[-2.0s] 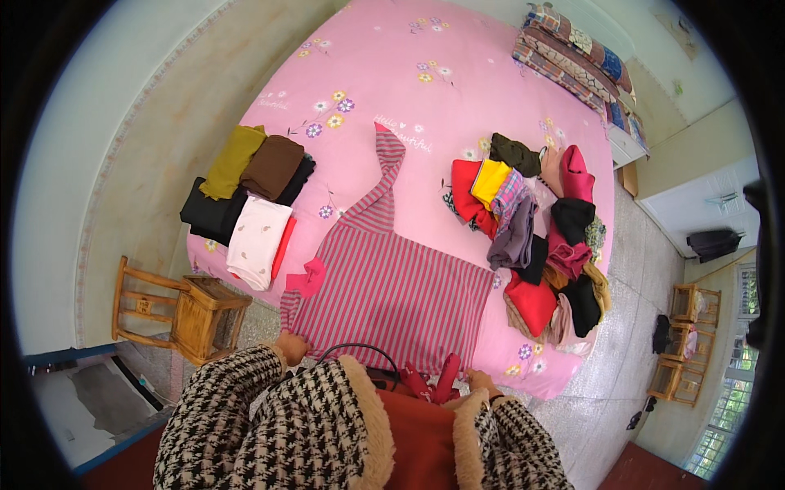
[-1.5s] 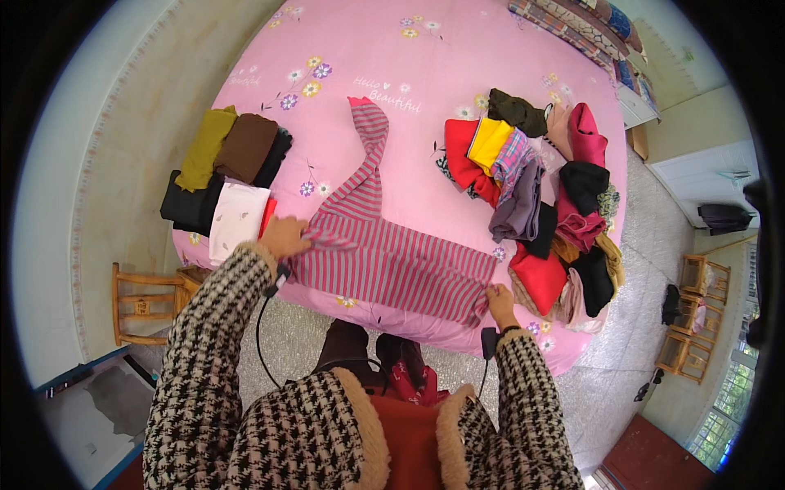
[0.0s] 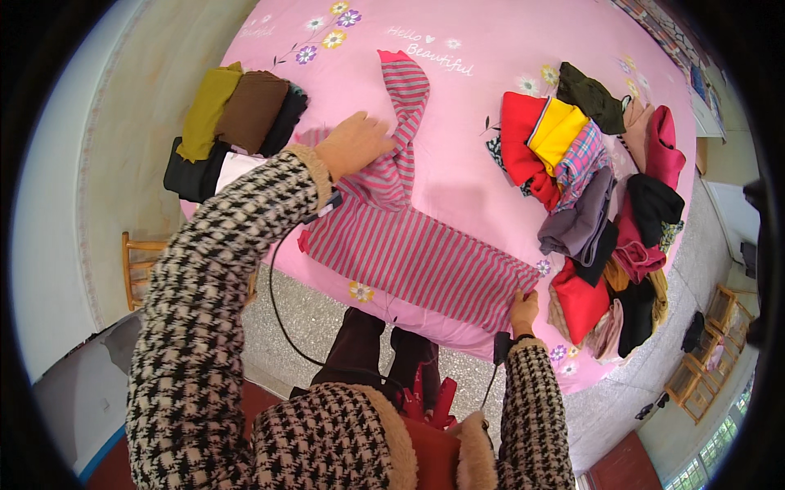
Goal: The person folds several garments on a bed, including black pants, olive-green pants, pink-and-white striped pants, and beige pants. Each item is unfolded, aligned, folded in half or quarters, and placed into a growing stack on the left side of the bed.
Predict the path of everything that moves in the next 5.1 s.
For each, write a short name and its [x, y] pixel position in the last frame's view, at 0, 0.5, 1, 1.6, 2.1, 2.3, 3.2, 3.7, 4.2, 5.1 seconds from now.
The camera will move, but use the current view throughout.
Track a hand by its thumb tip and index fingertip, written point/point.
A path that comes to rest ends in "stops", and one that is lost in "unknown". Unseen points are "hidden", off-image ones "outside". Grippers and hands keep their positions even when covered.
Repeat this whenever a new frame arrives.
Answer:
pink and gray striped long-sleeve top: [411, 255] [411, 252] [408, 276] hidden [423, 205] [414, 237] [412, 257] [395, 237] [385, 216] [378, 196]
left hand: [365, 154]/[383, 144] [314, 248]/[309, 235] [305, 251]/[308, 253] unknown
right hand: [519, 287]/[526, 291] [504, 305]/[518, 312] [533, 318]/[528, 321] unknown

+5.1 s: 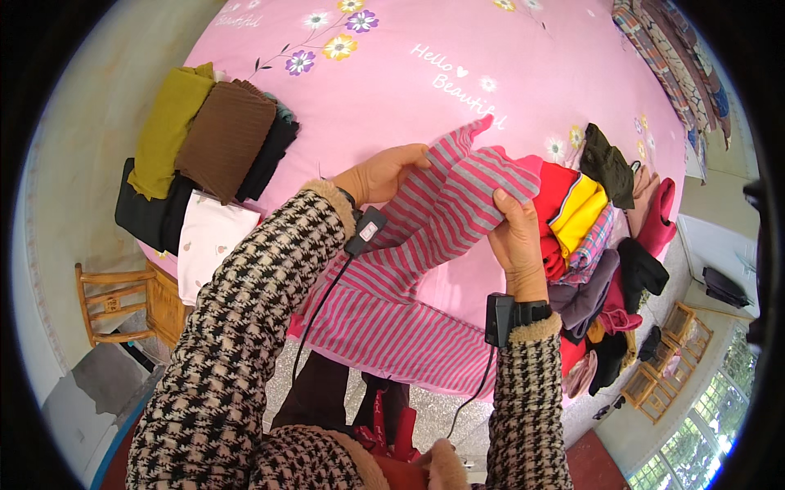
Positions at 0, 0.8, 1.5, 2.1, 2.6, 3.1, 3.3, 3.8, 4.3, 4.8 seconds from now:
pink and gray striped long-sleeve top: [395, 306] [388, 305] [391, 299] [390, 300] [397, 321] [400, 337] [398, 336] [402, 335] [414, 339] [411, 337]
left hand: [429, 163]/[438, 165] [393, 205]/[392, 197] [385, 208]/[386, 208] [361, 258]/[358, 248] [336, 293]/[337, 266] [301, 355]/[318, 344] [316, 337]/[324, 325] [325, 345]/[333, 325] [360, 322]/[375, 314] [319, 311]/[316, 289]
right hand: [499, 189]/[493, 169] [440, 166]/[442, 176] [483, 139]/[492, 128] [468, 155]/[459, 151] [359, 350]/[355, 333] [328, 391]/[327, 380] [330, 384]/[331, 375] [343, 369]/[340, 359] [378, 314]/[377, 313] [359, 332]/[369, 316]

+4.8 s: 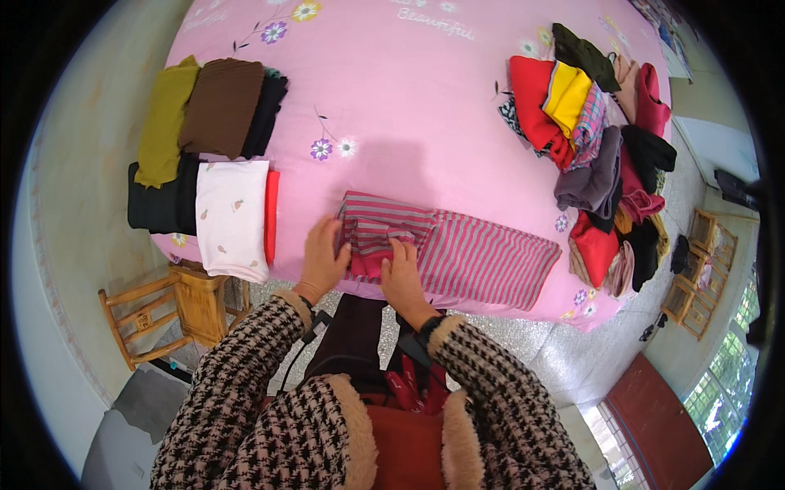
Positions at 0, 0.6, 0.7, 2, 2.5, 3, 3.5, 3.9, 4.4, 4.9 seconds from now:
pink and gray striped long-sleeve top: [442, 251] [492, 259] [494, 258] [481, 257] [493, 257] [507, 259] [496, 260] [495, 261] [351, 232] [228, 200]
left hand: [344, 245]/[336, 224] [462, 288]/[455, 250] [474, 288]/[466, 251] [439, 259]/[431, 241] [499, 294]/[502, 261] [485, 267]/[495, 242] [478, 267]/[465, 236] [484, 269]/[469, 250] [321, 262]/[324, 237] [216, 233]/[194, 219]
right hand: [388, 259]/[395, 240] [458, 246]/[441, 246] [472, 247]/[453, 246] [460, 248]/[467, 239] [506, 252]/[487, 250] [488, 264]/[506, 241] [501, 261]/[523, 246] [507, 255]/[495, 255] [381, 225]/[378, 206] [323, 227]/[328, 219]

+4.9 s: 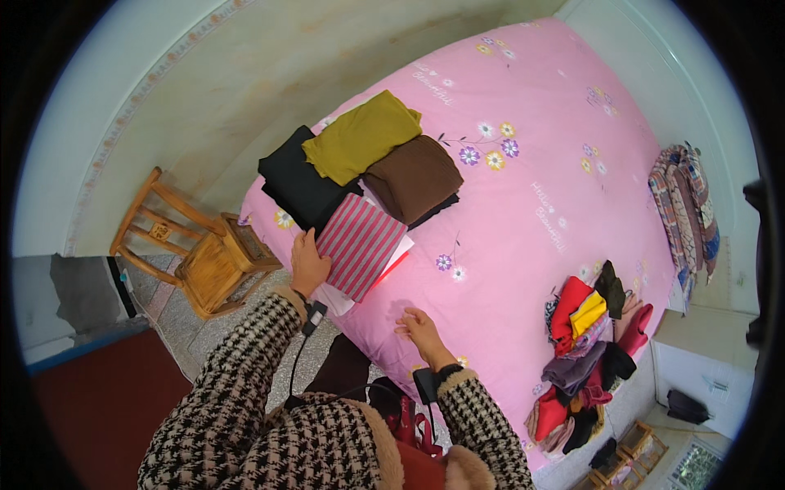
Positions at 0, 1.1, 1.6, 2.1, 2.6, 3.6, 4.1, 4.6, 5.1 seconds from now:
pink and gray striped long-sleeve top: [359, 245] [378, 237] [367, 244] [357, 247] stops
beige pants: [599, 419] [599, 419] [599, 419] [599, 419] [602, 409] [618, 454] [645, 487] [620, 462] [556, 436]
left hand: [325, 255]/[315, 228] [356, 271]/[367, 228] [344, 269]/[353, 233] [374, 347]/[371, 343] [386, 365]/[381, 361] [487, 364]/[484, 354] [553, 423]/[587, 396] [538, 420]/[541, 413] [525, 435]/[516, 427]
right hand: [405, 315]/[405, 310] [463, 392]/[457, 393] [487, 407]/[482, 406] [559, 427]/[558, 427] [585, 413]/[590, 409] [623, 450]/[627, 447] outside/[678, 487] [661, 461]/[660, 457] [513, 431]/[517, 414]

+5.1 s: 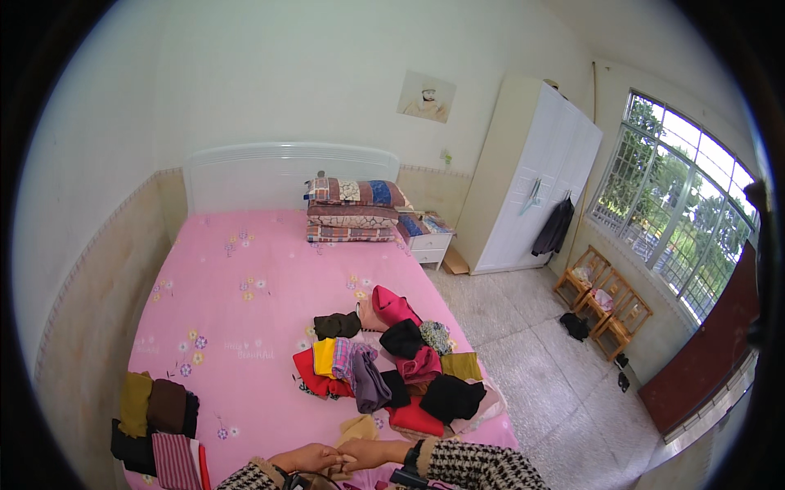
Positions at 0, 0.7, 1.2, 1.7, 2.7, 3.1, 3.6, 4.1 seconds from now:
beige pants: [357, 435] [329, 447] [329, 408] [310, 449] [293, 432] [305, 442] [304, 455] [306, 451]
left hand: [341, 459]/[339, 462] [299, 439]/[297, 436] [230, 415]/[230, 412] [189, 445]/[193, 447] [287, 469]/[288, 468] [262, 475]/[259, 470] [214, 469]/[209, 465] [211, 474]/[204, 472]
right hand: [347, 466]/[339, 456] [383, 413]/[377, 409] [436, 365]/[428, 357] [451, 411]/[451, 412] [391, 458]/[384, 450] [387, 446]/[382, 436] [402, 440]/[401, 437] [397, 429]/[397, 426]

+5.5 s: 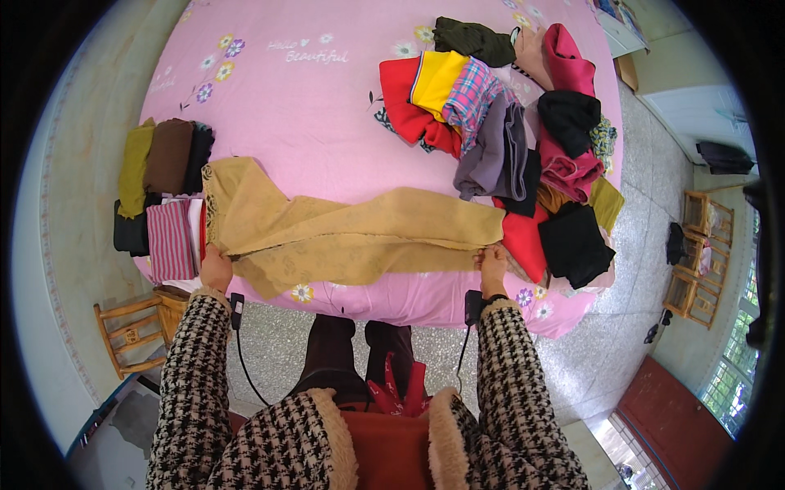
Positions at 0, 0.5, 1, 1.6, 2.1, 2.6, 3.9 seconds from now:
beige pants: [350, 235] [341, 236] [339, 254] [335, 124] [355, 225] [351, 229] [335, 231]
left hand: [222, 254]/[217, 251] [225, 255]/[221, 253] [264, 251]/[261, 242] [165, 124]/[163, 123] [249, 227]/[252, 220] [251, 229]/[253, 224] [249, 162]/[245, 171]
right hand: [488, 246]/[486, 246] [501, 230]/[494, 240] [633, 286]/[628, 286] [614, 273]/[614, 272] [497, 307]/[500, 311] [505, 307]/[507, 303] [395, 252]/[407, 235]

